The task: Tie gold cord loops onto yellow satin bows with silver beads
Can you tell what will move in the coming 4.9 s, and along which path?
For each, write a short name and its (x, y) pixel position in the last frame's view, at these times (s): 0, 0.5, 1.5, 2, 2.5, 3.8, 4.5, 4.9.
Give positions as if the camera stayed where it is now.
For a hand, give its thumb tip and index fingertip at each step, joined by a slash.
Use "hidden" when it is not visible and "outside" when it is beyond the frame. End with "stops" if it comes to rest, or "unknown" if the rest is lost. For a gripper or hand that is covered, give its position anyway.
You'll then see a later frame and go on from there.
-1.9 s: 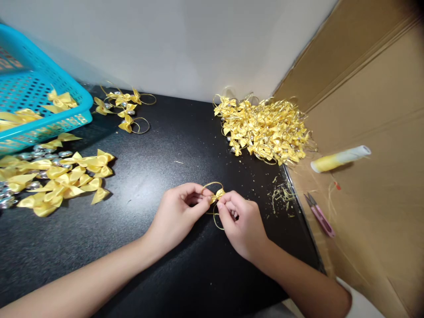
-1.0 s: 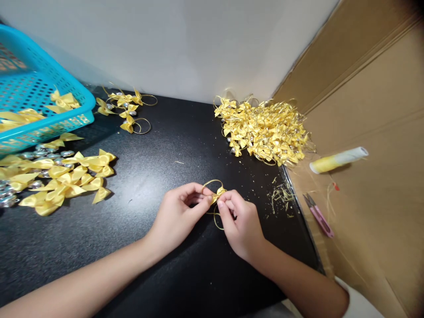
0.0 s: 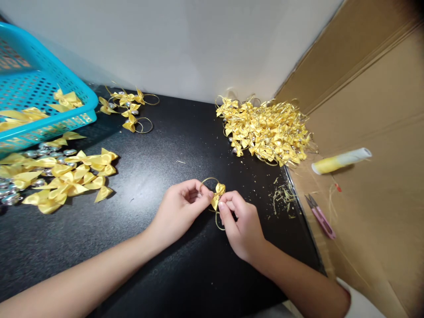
left hand: (215, 194)/(208, 202) (218, 201)/(214, 199) (215, 194)/(213, 200) (215, 201)/(213, 200) stops

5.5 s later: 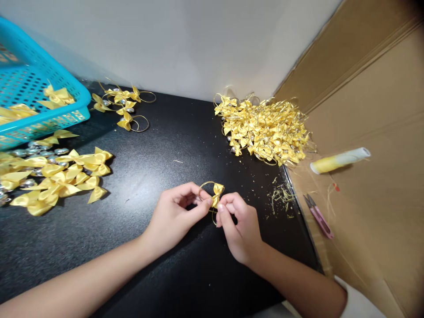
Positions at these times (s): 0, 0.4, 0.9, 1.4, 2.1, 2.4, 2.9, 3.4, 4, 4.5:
gold cord with needle: (213, 216) (213, 218) (214, 217) (214, 208) (218, 205) (228, 207) (223, 202) (266, 187) (258, 190) (265, 186)
left hand: (212, 202)/(210, 204) (212, 207)/(211, 210) (217, 200)/(215, 208) (214, 197)/(209, 208) (214, 210)/(213, 215) (211, 198)/(205, 207) (211, 195)/(204, 204) (210, 197)/(206, 203) (209, 196)/(204, 202) (204, 198)/(200, 203)

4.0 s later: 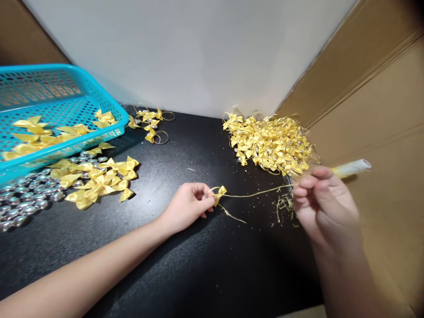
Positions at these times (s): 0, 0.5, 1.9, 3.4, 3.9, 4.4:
yellow satin bow with bead: (220, 194) (218, 196) (212, 194) hidden (199, 194) (197, 186)
gold cord with needle: (260, 193) (266, 189) (259, 205) hidden (195, 168) (192, 171)
left hand: (217, 200)/(213, 206) (213, 202)/(210, 206) (207, 197)/(205, 201) (208, 178)/(205, 196) (195, 175)/(196, 188) (189, 173)/(188, 183)
right hand: (317, 180)/(318, 174) (344, 176)/(344, 177) (351, 210)/(346, 203) (210, 167)/(208, 165) (205, 183)/(191, 174) (204, 186)/(193, 168)

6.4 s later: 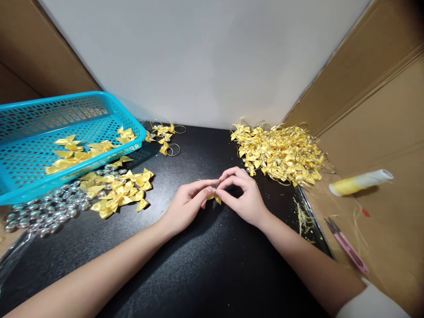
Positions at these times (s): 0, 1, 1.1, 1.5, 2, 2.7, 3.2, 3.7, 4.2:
yellow satin bow with bead: (215, 198) (212, 190) (214, 191) (215, 191) (215, 190) (217, 191) (216, 190) (216, 190) (218, 192)
gold cord with needle: (213, 182) (226, 179) (227, 179) (226, 186) (223, 180) (233, 177) (233, 174) (238, 194) (226, 192)
left hand: (212, 188)/(221, 188) (204, 193)/(203, 195) (205, 193)/(204, 196) (204, 189)/(204, 191) (209, 174)/(213, 177) (216, 184)/(220, 189) (213, 186)/(216, 184) (216, 186)/(215, 186) (215, 188)/(216, 188)
right hand: (218, 191)/(219, 194) (236, 174)/(238, 178) (238, 172)/(240, 177) (234, 182)/(238, 185) (233, 171)/(239, 174) (246, 167)/(251, 169) (256, 159)/(262, 162) (255, 203)/(254, 199) (225, 184)/(226, 190)

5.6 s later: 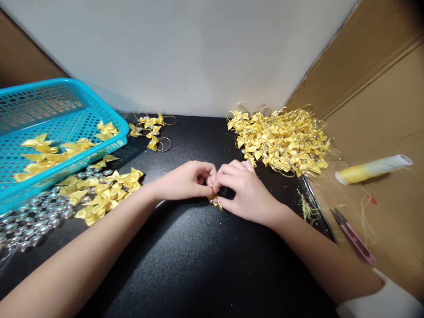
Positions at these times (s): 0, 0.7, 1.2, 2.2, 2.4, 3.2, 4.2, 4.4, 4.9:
gold cord with needle: (219, 203) (222, 204) (225, 203) (231, 197) (232, 197) (235, 195) stops
left hand: (215, 193)/(212, 187) (215, 191)/(211, 185) (215, 190)/(214, 187) (229, 195)/(229, 197) (228, 192)/(228, 197) (228, 194)/(227, 200) (228, 197)/(227, 202) (228, 197)/(225, 204) (228, 194)/(227, 200)
right hand: (218, 195)/(217, 195) (222, 195)/(223, 199) (225, 194)/(222, 194) (231, 189)/(235, 199) (233, 189)/(235, 198) (237, 189)/(238, 196) (238, 188)/(241, 196) stops

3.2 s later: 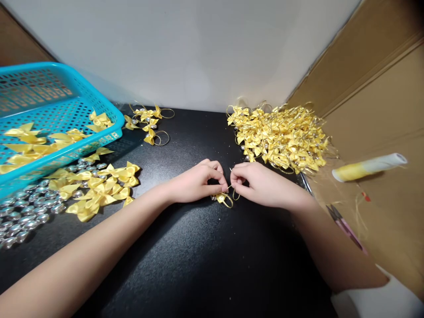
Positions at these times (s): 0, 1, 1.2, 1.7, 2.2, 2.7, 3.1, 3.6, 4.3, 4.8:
yellow satin bow with bead: (220, 198) (220, 199) (220, 199) (220, 198) (221, 200) (221, 200) (221, 200) (221, 202) (227, 195) (229, 195)
gold cord with needle: (234, 191) (235, 189) (235, 189) (235, 188) (235, 187) (236, 188) (236, 187) (236, 184) (241, 182) (242, 180)
right hand: (236, 184)/(237, 191) (238, 184)/(240, 191) (240, 183)/(242, 191) (239, 184)/(241, 190) (240, 182)/(243, 190) (238, 183)/(241, 190) (241, 183)/(243, 189) (244, 181)/(247, 187) (249, 175)/(252, 181) (255, 175)/(255, 178)

